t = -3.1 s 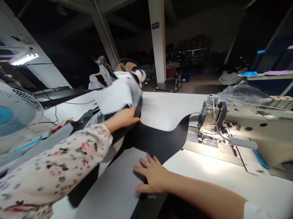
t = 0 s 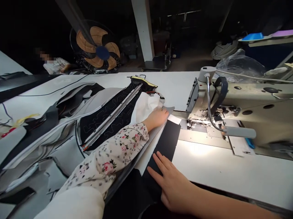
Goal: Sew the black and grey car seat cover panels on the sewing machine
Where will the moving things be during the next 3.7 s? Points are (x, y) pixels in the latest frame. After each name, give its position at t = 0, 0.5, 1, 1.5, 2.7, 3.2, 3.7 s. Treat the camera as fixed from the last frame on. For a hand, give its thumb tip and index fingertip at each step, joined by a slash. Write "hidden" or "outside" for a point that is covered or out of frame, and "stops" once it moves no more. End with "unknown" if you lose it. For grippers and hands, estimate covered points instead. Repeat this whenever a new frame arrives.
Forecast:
grey seat cover assembly with black quilted centre: (85, 143) (93, 139) (94, 141) (94, 142) (117, 149) (120, 149) (121, 150)
curved black panel with grey section: (146, 179) (154, 166) (155, 166) (157, 164) (174, 186) (175, 185) (177, 186)
left hand: (167, 117)/(169, 115) (169, 111)/(172, 113) (165, 105)/(167, 109) (166, 107)/(165, 109) (187, 125)/(188, 128) (186, 126)/(187, 130) (186, 125)/(187, 130)
right hand: (159, 199)/(147, 170) (162, 179)/(151, 157) (168, 174)/(155, 156) (167, 172)/(156, 155) (180, 185)/(167, 167) (183, 184)/(170, 168) (184, 179)/(176, 164)

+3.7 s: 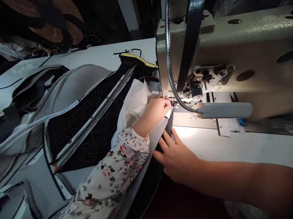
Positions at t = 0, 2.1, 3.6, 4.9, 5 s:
grey seat cover assembly with black quilted centre: (64, 152) (77, 143) hidden (106, 114) (107, 113)
curved black panel with grey section: (151, 176) (148, 178) (145, 171) (141, 172) (140, 171)
left hand: (167, 106)/(167, 113) (165, 117)/(170, 118) unknown
right hand: (161, 167)/(154, 151) (162, 150)/(158, 142) (164, 144)/(163, 138) (161, 150)/(161, 149) (161, 149)/(160, 147)

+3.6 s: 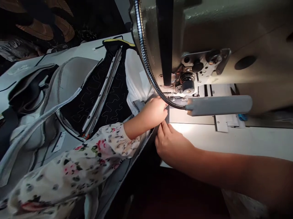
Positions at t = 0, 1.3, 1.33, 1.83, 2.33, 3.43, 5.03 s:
grey seat cover assembly with black quilted centre: hidden (95, 113) (96, 113) (98, 105) (98, 111) (92, 110) (92, 94)
curved black panel with grey section: (140, 170) (135, 173) (134, 172) (137, 168) (135, 164) (134, 172) (155, 134)
right hand: (159, 142)/(159, 135) (156, 149)/(156, 147) (156, 147)/(156, 145) (150, 145)/(151, 138) (146, 171)/(143, 157) (143, 169)/(140, 155) unknown

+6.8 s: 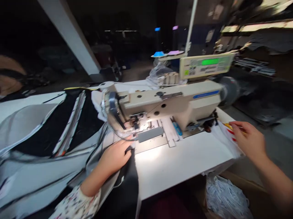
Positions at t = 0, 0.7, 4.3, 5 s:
grey seat cover assembly with black quilted centre: (60, 152) (55, 153) (75, 142) (76, 145)
curved black panel with grey section: (124, 192) (113, 216) outside (110, 215)
left hand: (128, 147)/(134, 142) (124, 155)/(134, 151) (127, 142)/(132, 142) (121, 150)/(125, 147)
right hand: (233, 127)/(230, 126) (138, 191)/(130, 182) (130, 168)/(123, 160) (133, 186)/(126, 177)

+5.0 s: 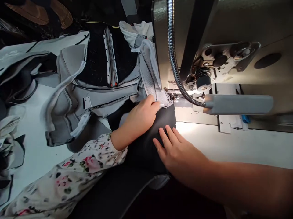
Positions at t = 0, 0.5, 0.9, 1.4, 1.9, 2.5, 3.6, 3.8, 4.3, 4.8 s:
grey seat cover assembly with black quilted centre: (110, 88) (108, 93) (109, 93) (109, 93) (109, 92) (110, 88) (109, 86) (111, 83) (112, 83) (115, 74)
curved black panel with grey section: (137, 161) (142, 165) (143, 163) (143, 163) (143, 162) (142, 152) (136, 156) (139, 167) (143, 166) (142, 149)
left hand: (153, 111)/(157, 109) (167, 116)/(169, 111) (164, 116)/(172, 102) (164, 115)/(169, 107) (167, 114)/(172, 105) (168, 108)/(172, 107) (166, 103)/(171, 107) (161, 114)/(165, 115) (167, 123)/(173, 125) (167, 109)/(168, 113)
right hand: (161, 152)/(155, 139) (159, 152)/(154, 140) (160, 153)/(154, 140) (160, 152)/(154, 139) (162, 148)/(159, 139) (160, 138)/(155, 126) (161, 133)/(156, 128) (165, 162)/(159, 150) (161, 164)/(157, 151) (161, 138)/(156, 129)

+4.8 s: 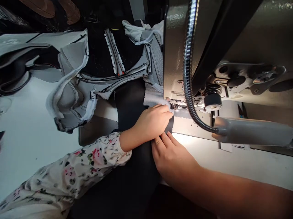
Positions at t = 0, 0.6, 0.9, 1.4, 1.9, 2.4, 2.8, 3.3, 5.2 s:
grey seat cover assembly with black quilted centre: (114, 76) (116, 71) (116, 71) (120, 66) (120, 64) (116, 62) (111, 59) stops
curved black panel with grey section: (135, 161) (133, 166) (132, 164) (135, 148) (136, 148) (136, 134) (146, 131) (144, 127) (143, 126)
left hand: (165, 118)/(167, 121) (162, 124)/(165, 125) (165, 120)/(167, 124) (167, 110)/(169, 113) (166, 114)/(167, 115) (177, 139)/(171, 118) (168, 109)/(168, 111) (170, 113)/(171, 109) (169, 110)/(171, 111)
right hand: (157, 150)/(153, 139) (151, 174)/(145, 154) (151, 172)/(146, 153) (160, 148)/(154, 136) (160, 143)/(154, 132) (173, 118)/(170, 115) (176, 114)/(175, 115) (179, 114)/(175, 114) (174, 112)/(174, 113)

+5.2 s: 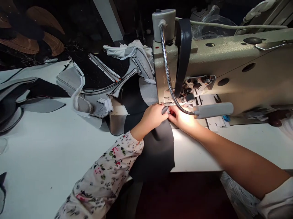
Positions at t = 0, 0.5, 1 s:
left hand: (165, 112)/(166, 113) (163, 113)/(164, 114) (170, 130)/(165, 123)

